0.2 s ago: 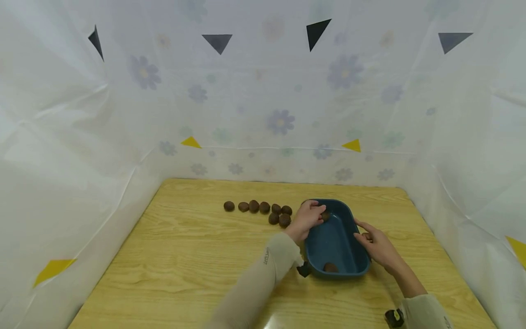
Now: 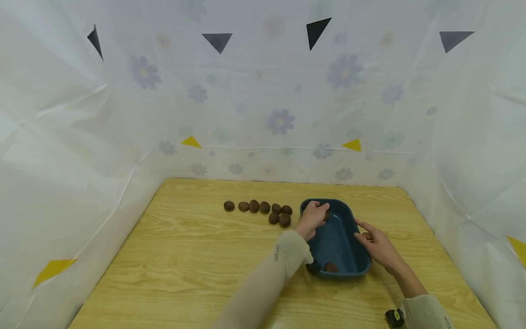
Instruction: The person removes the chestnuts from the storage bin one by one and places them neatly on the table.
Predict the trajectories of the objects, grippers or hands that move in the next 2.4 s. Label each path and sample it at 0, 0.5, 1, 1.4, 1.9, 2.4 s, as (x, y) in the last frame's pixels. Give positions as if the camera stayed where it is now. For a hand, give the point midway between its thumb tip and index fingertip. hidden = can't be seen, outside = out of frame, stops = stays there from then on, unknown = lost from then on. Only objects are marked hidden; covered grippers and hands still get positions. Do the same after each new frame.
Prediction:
brown chestnut: (327, 216) (331, 216) (339, 220) (341, 222) (342, 219) (345, 217)
left hand: (326, 202) (331, 205) (342, 214) (346, 220) (347, 215) (349, 213)

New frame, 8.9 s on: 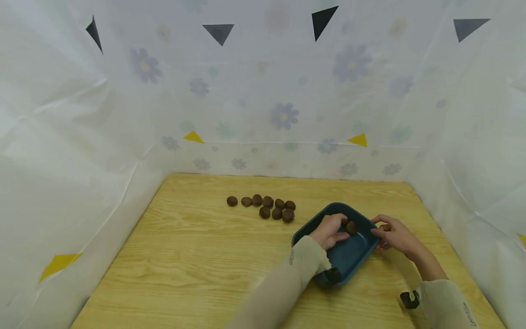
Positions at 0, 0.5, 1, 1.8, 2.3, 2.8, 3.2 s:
brown chestnut: (351, 228) (350, 226) (351, 225) (350, 221) (350, 213) (346, 203) (328, 199)
left hand: (349, 218) (351, 220) (352, 219) (351, 216) (353, 208) (348, 198) (329, 195)

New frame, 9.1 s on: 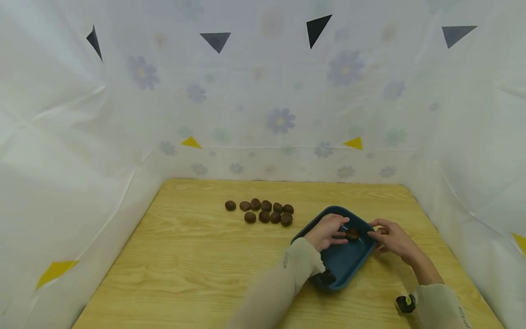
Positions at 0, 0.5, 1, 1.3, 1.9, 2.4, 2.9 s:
brown chestnut: (353, 234) (353, 234) (365, 238) (366, 238) (363, 234) (360, 226) (352, 217)
left hand: (349, 218) (355, 223) (368, 236) (369, 238) (363, 232) (360, 222) (354, 214)

